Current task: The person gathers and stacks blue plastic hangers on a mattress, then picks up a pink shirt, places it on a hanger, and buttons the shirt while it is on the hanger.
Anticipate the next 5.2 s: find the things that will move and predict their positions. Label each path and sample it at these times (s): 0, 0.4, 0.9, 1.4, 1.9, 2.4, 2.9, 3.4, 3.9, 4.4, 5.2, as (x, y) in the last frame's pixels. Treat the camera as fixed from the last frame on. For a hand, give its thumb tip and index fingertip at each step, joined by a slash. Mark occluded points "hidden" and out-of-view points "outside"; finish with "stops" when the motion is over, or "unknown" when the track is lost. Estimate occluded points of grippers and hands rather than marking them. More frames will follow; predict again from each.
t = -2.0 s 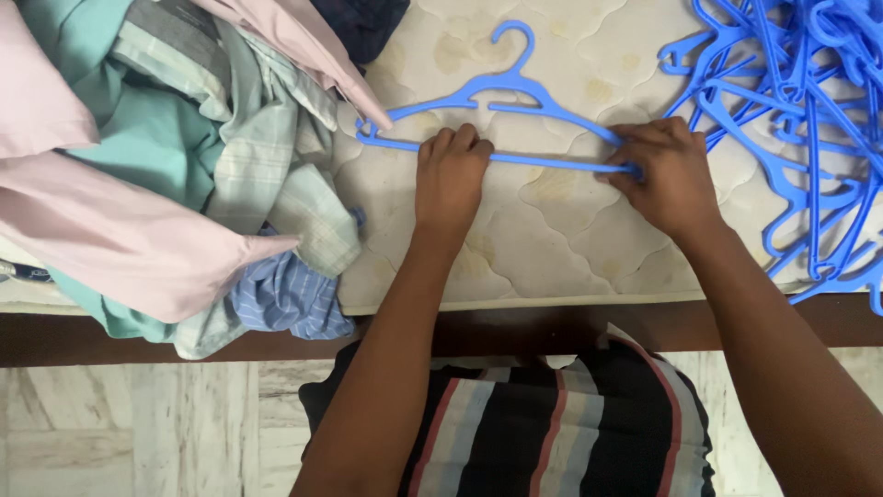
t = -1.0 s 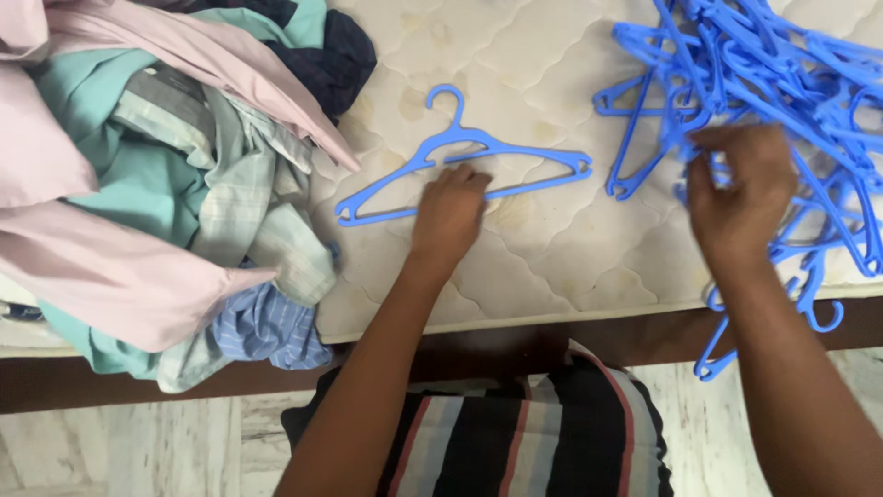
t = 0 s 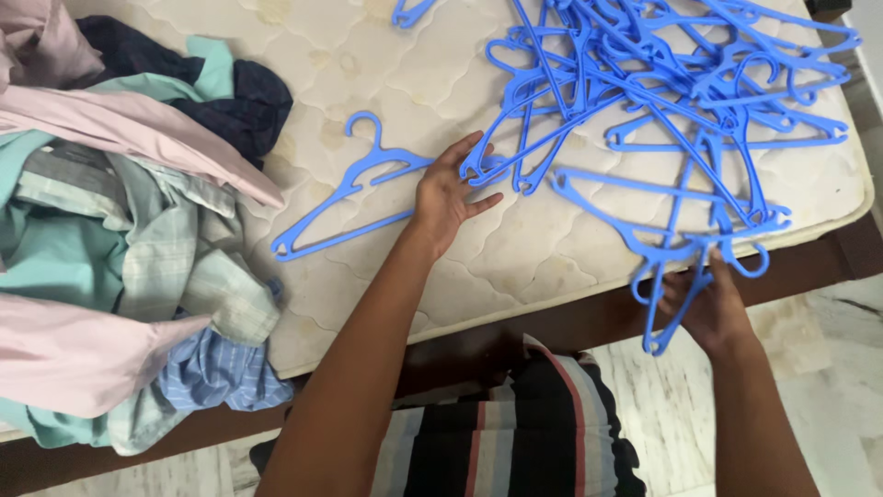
blue plastic hanger: (535, 99) (510, 96) (367, 65) (374, 137) (367, 141) (427, 123) (444, 103) (428, 113) (424, 88) (290, 85) (366, 185)
blue plastic hanger: hidden hidden hidden (255, 130) (255, 130) (255, 130) (329, 113) (372, 111) (349, 101) (337, 93) (337, 93)
blue plastic hanger: (701, 246) (687, 216) (625, 175) (607, 165) stops
left hand: (463, 177)/(477, 135) (474, 161)/(473, 129) (285, 136)/(289, 99) (285, 208)/(296, 185) (329, 246)/(313, 194) (332, 239)/(340, 207) (342, 231)/(352, 206) (374, 247)/(394, 228) (387, 253)/(419, 216) (352, 223)/(356, 185) (396, 236)/(399, 222)
right hand: (718, 251)/(681, 264) (670, 243)/(674, 240) (622, 187)/(611, 215) (473, 203)/(473, 141) (445, 164)/(438, 130) (488, 129)/(485, 132) (505, 87)/(496, 106) (512, 71)/(494, 84) (465, 88)/(466, 68) (407, 90)/(399, 77) (480, 183)/(471, 177)

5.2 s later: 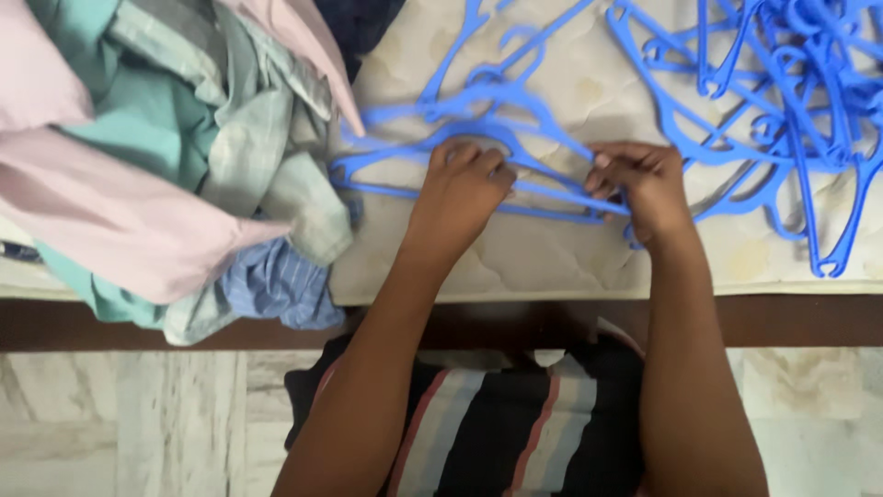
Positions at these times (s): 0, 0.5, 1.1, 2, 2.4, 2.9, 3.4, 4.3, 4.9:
blue plastic hanger: (490, 124) (477, 155) (478, 157) (505, 195) (483, 170) (496, 164) hidden hidden hidden
blue plastic hanger: (504, 21) (504, 21) (504, 21) outside (568, 101) (507, 170) (504, 181) (502, 168) (508, 171)
blue plastic hanger: (697, 124) (697, 124) (697, 124) (697, 124) (697, 124) (697, 124) (697, 124) (697, 124) (707, 150)
left hand: (499, 188)/(506, 174) (486, 205)/(489, 205) (479, 213)/(493, 210) (536, 243)/(541, 241) (519, 214)/(526, 211) (413, 236)/(402, 182) (430, 254)/(428, 187) (415, 226)/(440, 147) (532, 224)/(541, 162)
right hand: (600, 158)/(589, 150) (570, 178)/(578, 168) (568, 188)/(582, 178) (497, 29)/(479, 23) (554, 164)/(555, 145) (501, 230)/(489, 217) (486, 241)/(477, 227) (569, 216)/(568, 155) (708, 171)/(704, 158)

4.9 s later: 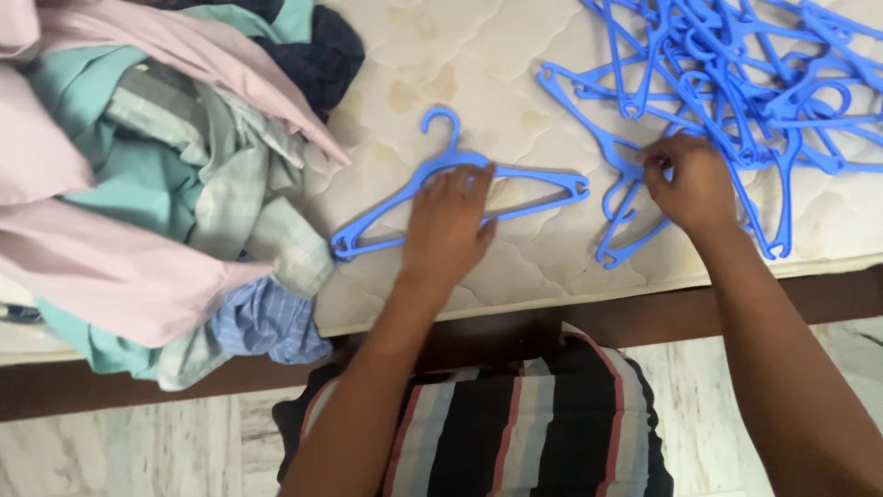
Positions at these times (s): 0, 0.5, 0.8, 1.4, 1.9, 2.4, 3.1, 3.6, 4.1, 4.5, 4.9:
blue plastic hanger: (642, 145) (657, 144) (668, 158) (653, 215) (600, 153) (500, 94) (515, 229) (514, 110) (458, 161) (458, 174) (458, 177)
blue plastic hanger: (669, 200) (669, 200) (693, 217) (609, 236) (648, 383) stops
left hand: (491, 227)/(490, 170) (513, 243)/(529, 207) (525, 243)/(543, 203) (588, 243)/(581, 204) (545, 204)/(556, 181) (440, 157)/(436, 131) (453, 168)/(477, 182) (476, 180)/(452, 135) (476, 217)/(477, 215) (474, 222)/(477, 223) (471, 226)/(476, 228)
right hand: (646, 164)/(641, 153) (669, 180)/(661, 165) (686, 209)/(683, 184) (652, 251)/(645, 230) (631, 252)/(653, 202) (608, 296)/(642, 259) (631, 168)/(624, 161) (671, 129)/(653, 147) (586, 156)/(593, 152) (574, 179)/(586, 164) (566, 188)/(578, 167)

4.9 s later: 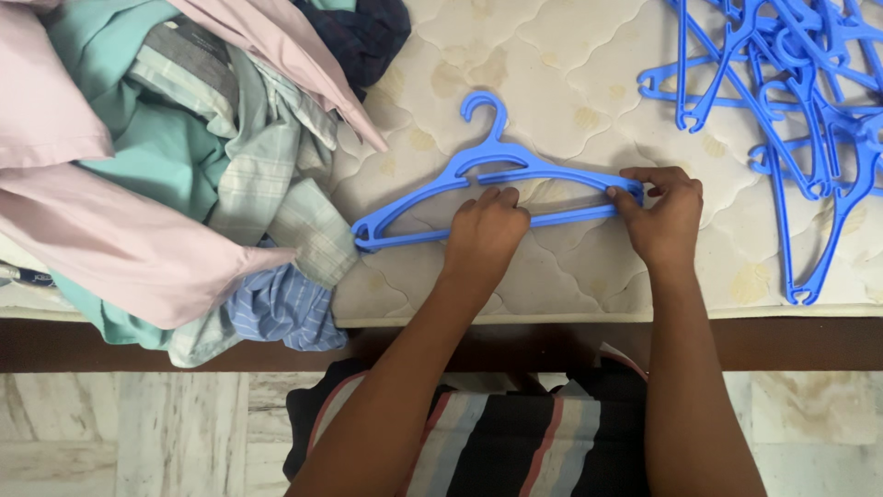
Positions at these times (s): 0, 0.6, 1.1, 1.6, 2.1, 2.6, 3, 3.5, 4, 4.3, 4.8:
blue plastic hanger: (720, 41) (720, 41) (720, 41) (720, 41) (720, 41) (681, 41) (708, 32) (686, 143) (518, 190) (516, 173) (494, 177)
left hand: (504, 226)/(509, 229) (507, 226)/(509, 229) (505, 229)/(511, 229) (506, 227)/(514, 224) (513, 230)/(519, 219) (544, 215)/(538, 191) (552, 199)/(550, 177) (513, 219)/(532, 202) (418, 205)/(430, 207) (429, 245)/(424, 189) (420, 252)/(403, 196)
right hand: (610, 195)/(626, 174) (611, 199)/(628, 176) (607, 196)/(624, 177) (612, 187)/(627, 176) (661, 156)/(682, 144) (623, 150)/(659, 125) (656, 124)/(666, 133) (567, 283)/(557, 255) (638, 189)/(647, 170) (640, 169)/(632, 169) (597, 181)/(599, 167)

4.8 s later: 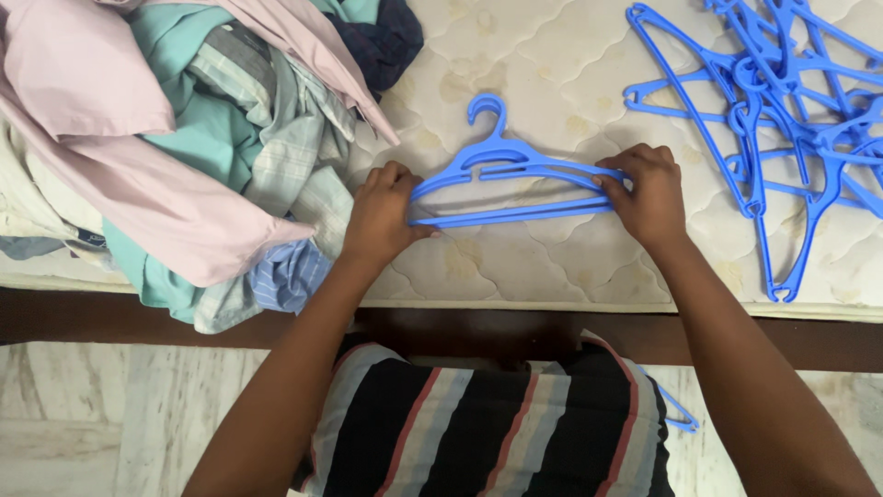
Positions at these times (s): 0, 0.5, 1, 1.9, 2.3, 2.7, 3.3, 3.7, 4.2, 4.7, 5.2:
blue plastic hanger: (711, 94) (711, 94) (711, 94) (631, 121) (542, 151) (510, 168) stops
blue plastic hanger: (803, 177) (803, 177) (803, 177) (803, 177) (803, 177) (803, 177) (803, 177) (803, 177) (779, 158) (813, 98) (705, 56)
left hand: (433, 238)/(420, 185) (433, 240)/(421, 185) (433, 241)/(422, 179) (533, 218)/(543, 213) (416, 187)/(429, 179) (423, 245)/(420, 186) (423, 242)/(414, 193) (427, 245)/(421, 175) (475, 217)/(467, 160) (588, 221)/(591, 202) (590, 232)/(597, 202)
right hand: (599, 179)/(601, 166) (595, 186)/(600, 174) (705, 179)/(731, 155) (557, 237)/(541, 229) (691, 174)/(699, 160) (639, 178)/(642, 169) (624, 181)/(630, 172) (637, 170)/(644, 159) (724, 201)/(736, 211) (722, 133)/(715, 131) (630, 129)/(610, 128)

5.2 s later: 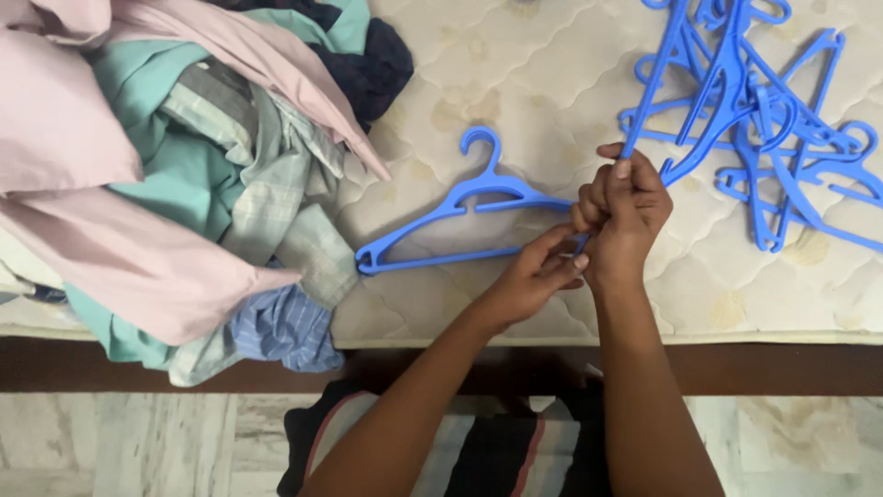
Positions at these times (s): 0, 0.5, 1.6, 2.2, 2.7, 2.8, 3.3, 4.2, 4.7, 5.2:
blue plastic hanger: (697, 90) (636, 107) (663, 95) (652, 84) (609, 60) (612, 52) (626, 61) (602, 65) outside (460, 106)
blue plastic hanger: hidden (746, 136) (741, 137) (715, 141) (696, 98) (714, 105) (780, 125) (822, 112) outside (633, 3)
left hand: (584, 261)/(589, 228) (575, 251)/(587, 237) (500, 208)/(511, 192) (462, 184)/(472, 167) (464, 182)/(474, 171) (470, 185)/(482, 173) (500, 208)/(512, 201) (555, 238)/(566, 231) (428, 174)/(426, 165) (411, 193)/(401, 172)
right hand: (623, 163)/(601, 160) (692, 163)/(693, 148) (744, 165)/(750, 167) (703, 193)/(698, 183) (681, 170)/(669, 166) (686, 165)/(676, 161) (691, 161)/(686, 178) (721, 143)/(719, 138) (649, 22)/(641, 16) (583, 76)/(564, 55)

